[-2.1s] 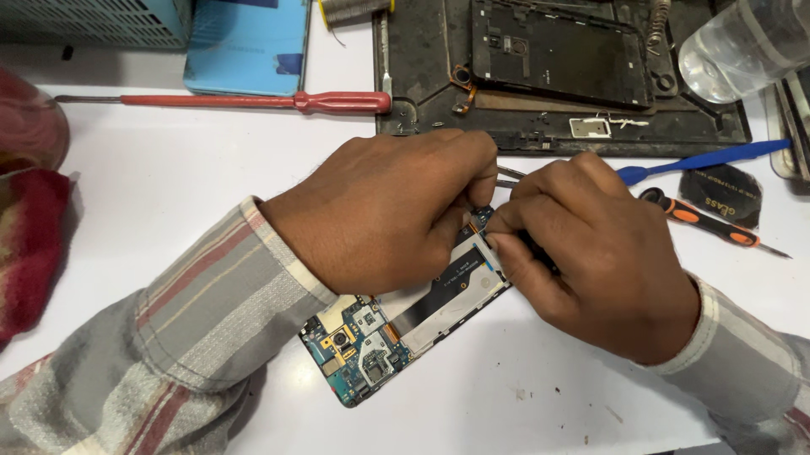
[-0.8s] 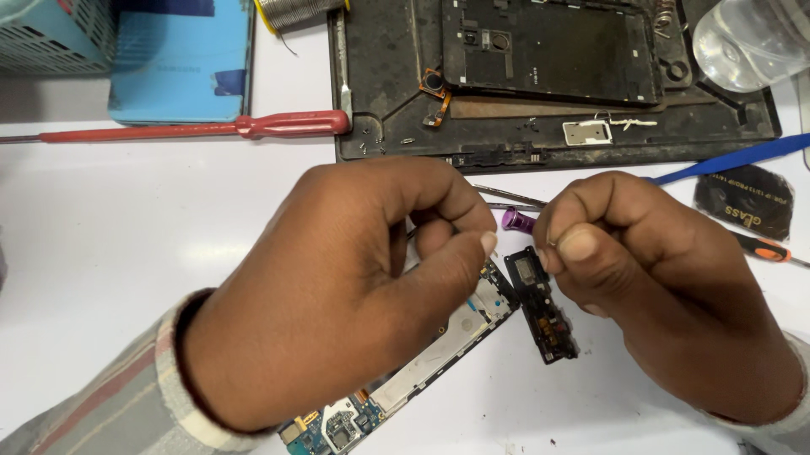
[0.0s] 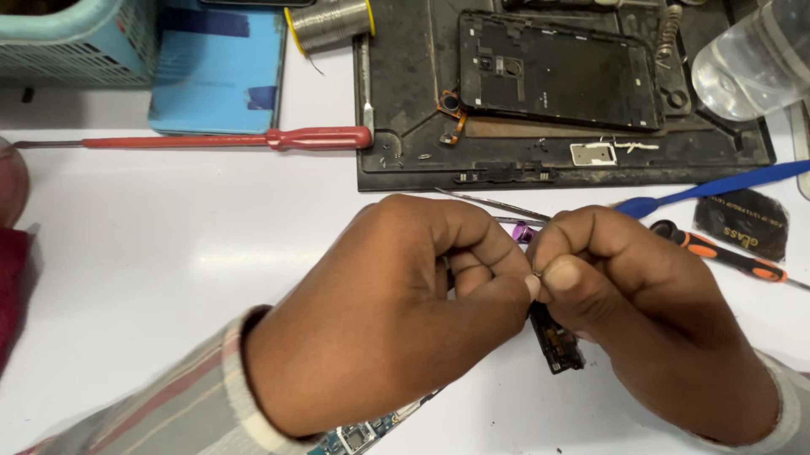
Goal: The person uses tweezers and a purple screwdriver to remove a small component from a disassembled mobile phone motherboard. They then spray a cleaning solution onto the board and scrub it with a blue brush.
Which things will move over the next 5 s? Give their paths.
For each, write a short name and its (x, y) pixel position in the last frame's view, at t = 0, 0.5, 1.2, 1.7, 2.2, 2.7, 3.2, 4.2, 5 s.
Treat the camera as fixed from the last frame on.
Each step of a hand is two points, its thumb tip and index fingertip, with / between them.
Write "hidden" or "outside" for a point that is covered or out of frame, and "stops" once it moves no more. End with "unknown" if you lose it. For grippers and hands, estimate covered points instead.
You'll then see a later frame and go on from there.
left hand: (527, 299)/(512, 315) (521, 279)/(506, 303) (520, 282)/(502, 295) (509, 294)/(503, 311) (497, 292)/(496, 309) (492, 266)/(483, 288) (495, 267)/(490, 284) (500, 254)/(493, 272) (499, 263)/(495, 283)
right hand: (559, 272)/(546, 278) (552, 276)/(533, 281) (573, 262)/(546, 251) (589, 242)/(570, 224) (587, 263)/(566, 243) (593, 262)/(574, 244) (602, 259)/(581, 249) (606, 249)/(582, 241) (559, 282)/(538, 256)

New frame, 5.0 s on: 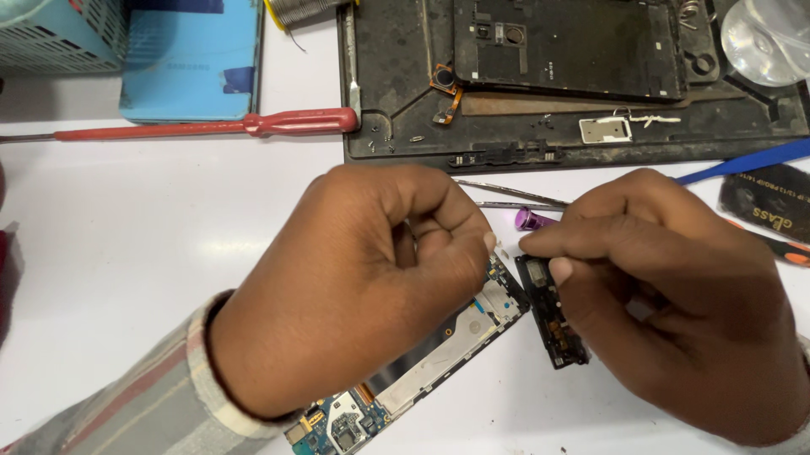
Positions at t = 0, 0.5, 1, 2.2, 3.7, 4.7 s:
left hand: (487, 255)/(483, 276) (491, 263)/(483, 284) (507, 284)/(503, 306) (413, 272)/(405, 233) (416, 277)/(411, 241) (413, 291)/(414, 259)
right hand: (559, 273)/(535, 245) (560, 269)/(540, 241) (548, 298)/(538, 255) (562, 287)/(512, 238) (544, 294)/(529, 260) (540, 317)/(538, 286)

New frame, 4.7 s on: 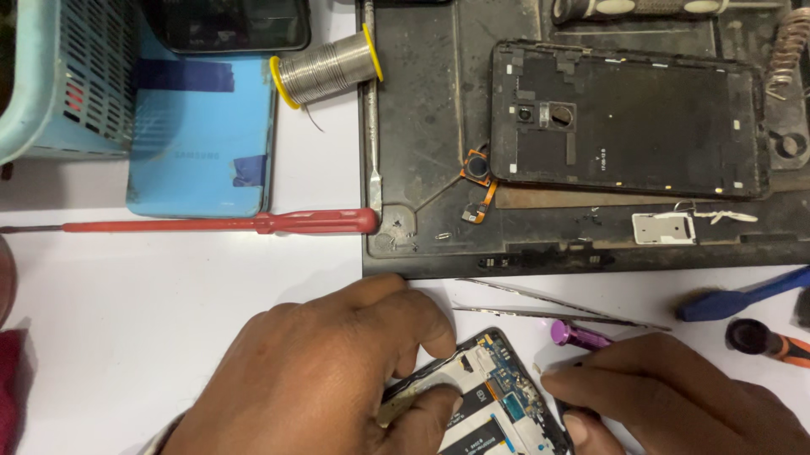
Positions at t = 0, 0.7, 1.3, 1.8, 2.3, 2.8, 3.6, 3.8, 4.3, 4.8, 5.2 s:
disassembled phone with exposed circuit boards: (443, 432) (443, 432) (443, 432) (443, 432) (413, 436) (402, 427) outside outside outside outside outside
left hand: (425, 405)/(428, 358) (440, 409)/(432, 360) (419, 399)/(419, 380) (423, 394)/(411, 393) (411, 392)/(384, 383) (410, 376)/(363, 359) (420, 438)/(384, 423) outside/(375, 453) outside outside outside
right hand: (564, 421)/(563, 381) (570, 410)/(563, 367) (583, 411)/(561, 365) (569, 424)/(555, 366) outside/(536, 364) (527, 437)/(536, 363) (557, 426)/(544, 359) (577, 390)/(569, 330) (568, 386)/(565, 330) (572, 391)/(563, 331) (657, 356)/(642, 319)

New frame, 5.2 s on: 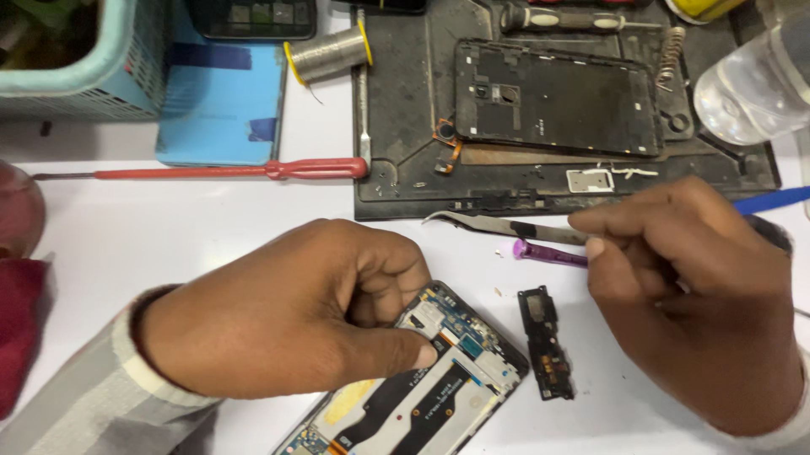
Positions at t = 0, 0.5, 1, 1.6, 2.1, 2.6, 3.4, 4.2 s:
black phone loudspeaker module: (545, 343) (545, 343) (548, 327) (554, 279) (567, 313) (582, 324) (573, 323) (617, 274)
left hand: (424, 360)/(367, 340) (426, 355)/(373, 331) (426, 353)/(357, 331) (434, 343)/(388, 330) (437, 341)/(395, 325) (439, 339)/(400, 326) (434, 336)/(375, 321) (472, 329)/(446, 312)
right hand: (602, 257)/(590, 229) (585, 414)/(534, 266) (569, 389)/(542, 264) (589, 329)/(531, 228) (602, 300)/(547, 235) (619, 305)/(556, 290) (587, 356)/(555, 279) (650, 261)/(587, 278)

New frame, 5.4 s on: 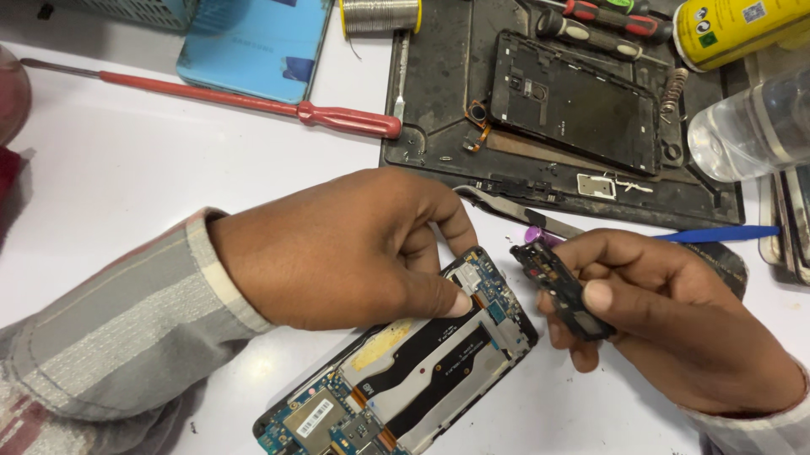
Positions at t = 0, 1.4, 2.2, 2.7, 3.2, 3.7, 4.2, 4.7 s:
disassembled phone with exposed circuit boards: (399, 368) (416, 388) (414, 383) (424, 390) (437, 391) (439, 388) (437, 387) (423, 385)
black phone loudspeaker module: (562, 291) (547, 293) (553, 311) (536, 319) (531, 326) stops
left hand: (458, 310)/(454, 269) (465, 292)/(437, 312) (482, 321)/(459, 322) (479, 333)/(463, 337) (476, 332)/(462, 341) (473, 335)/(467, 337) (472, 337)/(467, 336) (464, 338)/(458, 332)
right hand: (591, 286)/(558, 284) (581, 304)/(558, 276) (584, 308)/(547, 294) (571, 312)/(527, 300) (562, 317)/(521, 310) (563, 321)/(522, 314) (558, 324)/(522, 315) (555, 320)/(520, 312)

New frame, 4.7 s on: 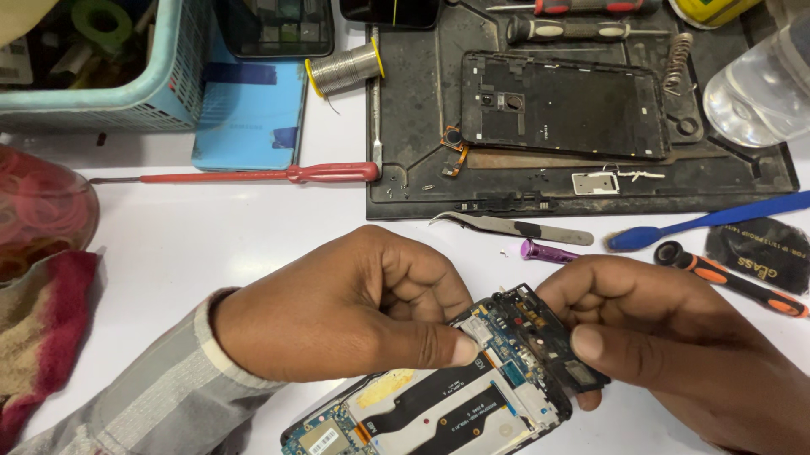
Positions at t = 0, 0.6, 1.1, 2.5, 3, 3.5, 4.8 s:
disassembled phone with exposed circuit boards: (429, 408) (417, 406) (417, 398) (414, 399) (415, 400) (415, 403) (412, 410)
black phone loudspeaker module: (551, 339) (528, 341) (518, 333) (601, 272) (612, 266) (617, 279) (548, 314)
left hand: (463, 359)/(463, 353) (462, 357)/(454, 350) (467, 342)/(439, 342) (468, 345)/(443, 338) (472, 345)/(446, 338) (472, 349)/(446, 341) (474, 352)/(450, 347)
right hand: (574, 328)/(543, 320) (559, 368)/(538, 312) (527, 380)/(532, 326) (636, 269)/(585, 265) (661, 257)/(586, 260) (661, 273)/(600, 261) (569, 360)/(568, 303)

